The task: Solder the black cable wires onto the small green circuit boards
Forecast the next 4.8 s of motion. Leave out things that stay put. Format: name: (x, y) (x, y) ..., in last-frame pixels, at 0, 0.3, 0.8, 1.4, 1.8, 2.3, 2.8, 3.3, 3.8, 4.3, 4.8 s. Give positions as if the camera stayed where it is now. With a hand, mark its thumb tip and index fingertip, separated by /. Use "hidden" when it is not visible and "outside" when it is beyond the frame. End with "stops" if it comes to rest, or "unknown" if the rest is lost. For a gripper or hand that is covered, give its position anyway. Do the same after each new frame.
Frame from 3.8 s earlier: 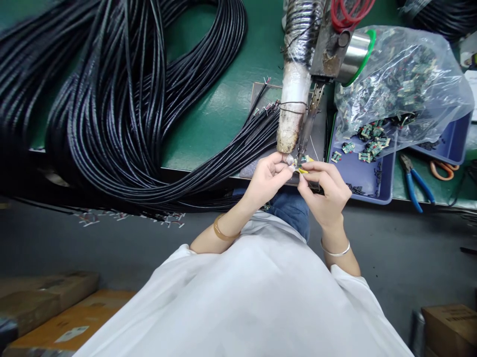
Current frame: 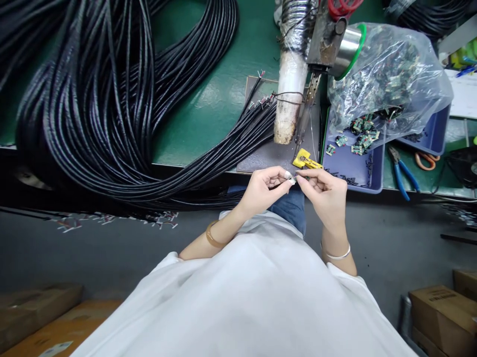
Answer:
small green circuit board: (297, 178) (297, 176) (298, 176) (297, 175) (296, 187) (300, 175) (297, 171) (299, 159) stops
black cable with stripped wires: (280, 181) (279, 182) (280, 182) (280, 178) (282, 185) (281, 178) (280, 173) (281, 161) stops
left hand: (296, 184)/(291, 184) (294, 183)/(291, 183) (294, 182)/(292, 182) (293, 175)/(289, 183) (298, 191)/(289, 194) (294, 178)/(288, 186) (293, 175)/(290, 180) (295, 163)/(288, 170) stops
right hand: (299, 177)/(296, 174) (300, 179)/(298, 178) (299, 178)/(299, 180) (302, 183)/(297, 171) (300, 184)/(290, 181) (302, 188)/(294, 180) (302, 177)/(301, 178) (303, 169)/(304, 171) stops

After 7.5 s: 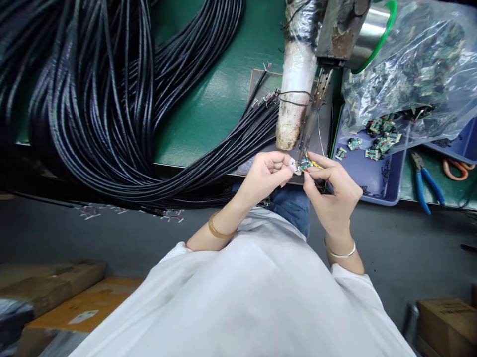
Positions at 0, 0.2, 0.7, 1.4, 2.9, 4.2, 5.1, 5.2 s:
small green circuit board: (305, 166) (304, 165) (305, 165) (305, 176) (298, 183) (305, 168) (303, 170) (305, 173)
black cable with stripped wires: (283, 166) (283, 165) (284, 166) (285, 175) (282, 183) (281, 172) (280, 175) (280, 177)
thin silver solder wire: (320, 135) (321, 135) (320, 136) (315, 143) (317, 151) (318, 143) (318, 143) (315, 146)
left hand: (297, 169)/(291, 174) (297, 169)/(291, 173) (296, 172)/(290, 173) (297, 181)/(292, 186) (294, 188)/(289, 186) (292, 170)/(299, 165) (292, 173)/(297, 170) (294, 173)/(294, 175)
right hand: (308, 176)/(307, 180) (308, 176)/(307, 181) (308, 176)/(306, 181) (312, 175)/(314, 177) (299, 189)/(296, 187) (305, 176)/(306, 181) (304, 181)/(305, 185) (305, 182)/(305, 184)

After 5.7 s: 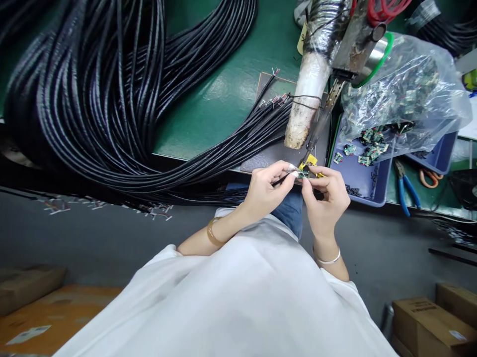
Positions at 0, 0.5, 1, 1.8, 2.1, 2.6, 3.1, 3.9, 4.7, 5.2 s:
thin silver solder wire: (315, 152) hidden hidden (319, 144) (319, 144) (318, 145) (318, 145) (326, 146) (323, 144) (318, 150)
left hand: (295, 176)/(295, 177) (294, 170)/(293, 172) (298, 169)/(299, 170) (298, 168)/(293, 174) (301, 166)/(296, 173) (302, 168)/(296, 174) (303, 168)/(298, 172) (299, 172)/(298, 173) (297, 172)/(297, 173) (293, 190)/(295, 185)
right hand: (305, 181)/(306, 184) (303, 177)/(305, 179) (307, 174)/(308, 175) (304, 181)/(305, 182) (308, 178)/(309, 181) (306, 179)/(308, 183) (306, 180)/(309, 184) (320, 181)/(322, 178) (305, 179)/(307, 182) (312, 183)/(315, 188)

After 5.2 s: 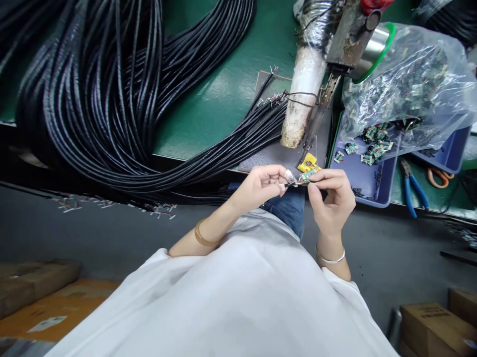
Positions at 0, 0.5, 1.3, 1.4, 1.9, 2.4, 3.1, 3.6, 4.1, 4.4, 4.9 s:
small green circuit board: (307, 177) (292, 203) (298, 181) (299, 180) (304, 173) (306, 179) (302, 174) (303, 164) (305, 164) (304, 163) (305, 177)
black cable with stripped wires: (286, 183) (276, 205) (276, 185) (278, 185) (282, 180) (282, 187) (283, 176) (282, 169) (283, 169) (282, 168) (283, 179)
thin silver solder wire: (316, 149) (336, 151) (356, 154) (355, 155) hidden hidden hidden hidden hidden hidden hidden
left hand: (290, 190)/(292, 185) (278, 207)/(270, 215) (291, 189)/(290, 192) (292, 188)/(291, 192) (295, 183)/(296, 185) (297, 188)/(298, 191) (296, 180)/(289, 177) (294, 170)/(288, 171) (294, 172)/(290, 173) (294, 170)/(289, 172) (295, 183)/(290, 183)

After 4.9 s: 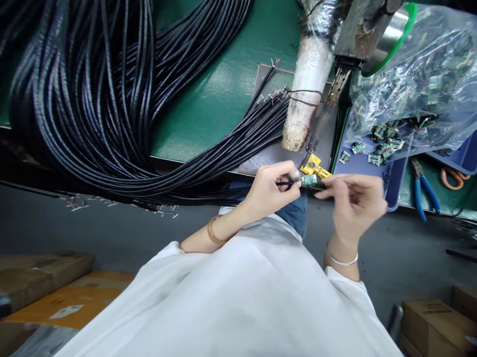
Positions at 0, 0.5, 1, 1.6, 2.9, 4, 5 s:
black cable with stripped wires: (285, 182) (271, 198) hidden hidden hidden hidden hidden
small green circuit board: (344, 157) (344, 157) (352, 170) (362, 188) (326, 176) (310, 172) (312, 172)
black cable with stripped wires: hidden hidden (256, 124) (294, 200) (287, 177) stops
thin silver solder wire: hidden hidden hidden (348, 159) (339, 152) (334, 149) (334, 148)
left hand: (298, 186)/(292, 187) (281, 200)/(280, 202) (260, 129)/(261, 129) (305, 213)/(301, 211) (302, 181)/(295, 181) (302, 180)/(296, 179) (301, 180)/(294, 183)
right hand: (336, 181)/(340, 182) (357, 221)/(365, 208) (346, 158)/(349, 160) (361, 187)/(375, 195) (320, 188)/(324, 189) (307, 190)/(307, 190) (315, 187)/(316, 188)

